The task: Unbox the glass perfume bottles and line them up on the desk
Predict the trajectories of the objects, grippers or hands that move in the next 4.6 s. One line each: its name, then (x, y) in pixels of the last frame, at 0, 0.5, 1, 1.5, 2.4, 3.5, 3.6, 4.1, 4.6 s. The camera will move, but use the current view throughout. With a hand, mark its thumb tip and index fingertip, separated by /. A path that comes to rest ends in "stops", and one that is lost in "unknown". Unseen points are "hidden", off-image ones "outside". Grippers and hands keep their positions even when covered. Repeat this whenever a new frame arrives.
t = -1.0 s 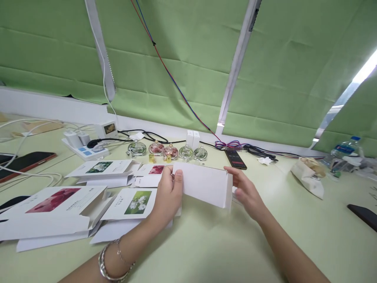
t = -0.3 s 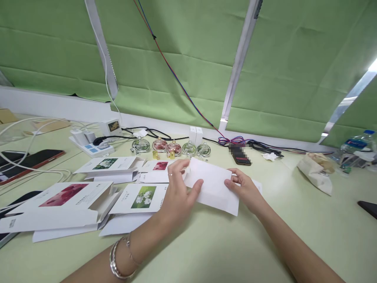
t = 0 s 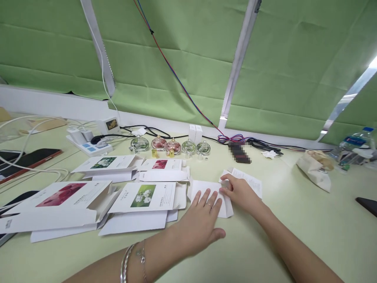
white cardboard insert: (211, 198) (211, 184) (207, 174) (202, 166) (202, 166) (207, 172) (206, 173) (200, 173) (192, 174)
white perfume box with dark green flower picture: (246, 183) (242, 178) (248, 162) (239, 168) (240, 175) (249, 161) (247, 163) (210, 174) (212, 179)
left hand: (226, 230)/(224, 200) (232, 207)/(221, 185) (210, 183)/(214, 178) (222, 182)/(218, 164) (220, 180)/(220, 189) (218, 187)/(214, 178) (218, 192)/(211, 181) (226, 201)/(220, 184) (223, 195)/(219, 194)
right hand: (222, 187)/(221, 181) (241, 186)/(241, 166) (245, 162)/(254, 152) (247, 159)/(238, 161) (256, 163)/(243, 162) (258, 157)/(256, 154) (256, 158)/(255, 155) (211, 152)/(212, 160) (211, 164)/(212, 165)

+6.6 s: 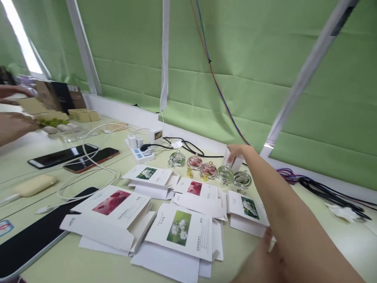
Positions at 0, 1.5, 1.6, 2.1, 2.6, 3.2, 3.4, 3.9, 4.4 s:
white perfume box with light green flower picture: (230, 157) outside outside outside outside outside outside outside outside
small clear perfume cap: hidden hidden hidden hidden hidden hidden hidden (325, 252) (294, 262)
right hand: (228, 161)/(225, 150) (304, 224)/(282, 211) (303, 226)/(291, 217) (297, 270)/(314, 275) (308, 271)/(298, 239) outside outside outside outside

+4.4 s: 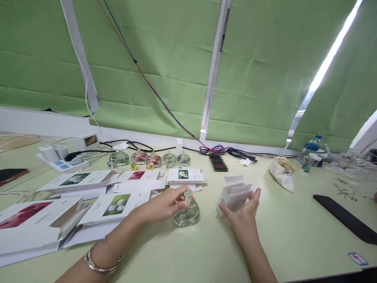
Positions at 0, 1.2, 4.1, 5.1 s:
round pale green glass perfume bottle: (187, 214) (189, 225) hidden (197, 159)
small clear perfume cap: (188, 197) hidden (189, 157) hidden
left hand: (190, 202)/(194, 201) (195, 207)/(182, 211) (188, 159)/(189, 159) (199, 169)/(200, 169)
right hand: (226, 202)/(262, 189) (186, 228)/(187, 223) unknown

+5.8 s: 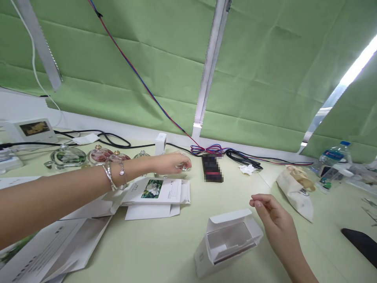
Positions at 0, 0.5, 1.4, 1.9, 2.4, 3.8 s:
white perfume box with light green flower picture: (227, 244) (227, 244) outside hidden hidden hidden
white cardboard insert: (230, 238) (230, 238) (170, 248) (148, 190) (163, 200) (145, 273)
left hand: (180, 170)/(189, 170) (179, 175)/(185, 173) outside (88, 181)/(95, 187) (118, 232)/(128, 205) (127, 241)/(148, 232)
right hand: (256, 200)/(252, 200) (251, 202)/(246, 204) outside/(185, 272) (190, 221)/(194, 195) (179, 198)/(180, 189) (161, 228)/(161, 244)

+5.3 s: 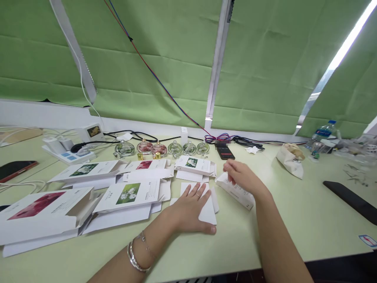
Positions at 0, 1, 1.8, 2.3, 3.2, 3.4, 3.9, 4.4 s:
white perfume box with light green flower picture: (236, 191) (233, 188) (212, 171) (207, 158) (210, 192) (195, 209) (198, 214) (197, 212)
white cardboard insert: (201, 203) (202, 200) (172, 206) stops
left hand: (217, 234)/(211, 191) (210, 224)/(213, 196) (199, 180)/(196, 181) (197, 181)/(196, 194) (178, 168)/(184, 167) (174, 166)/(181, 166) (203, 194)/(203, 177) (206, 195)/(206, 185)
right hand: (224, 166)/(227, 176) (234, 192)/(236, 171) (222, 167)/(218, 157) (216, 168)/(212, 159) (218, 167)/(218, 176) (198, 181)/(201, 190) (202, 188)/(196, 187) (218, 169)/(214, 172)

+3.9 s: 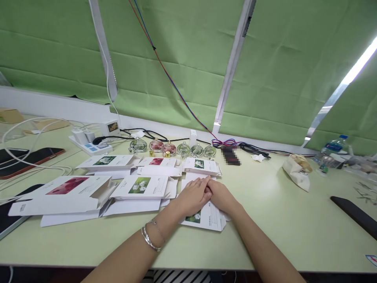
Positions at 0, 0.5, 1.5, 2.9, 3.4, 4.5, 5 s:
white perfume box with light green flower picture: (203, 211) (203, 209) (202, 192) stops
white perfume box with gold-capped bottle: (193, 138) (193, 138) (199, 129) (277, 214) (263, 226) (261, 227) hidden
left hand: (209, 193)/(209, 178) (212, 194)/(212, 186) (211, 193)/(207, 191) (282, 222)/(269, 214) (259, 198)/(266, 203) (252, 239)/(241, 217) unknown
right hand: (207, 188)/(202, 186) (225, 170)/(221, 173) (205, 127)/(208, 126) (238, 226)/(272, 208) (273, 223)/(273, 204) (272, 176)/(266, 172) (227, 159)/(238, 155)

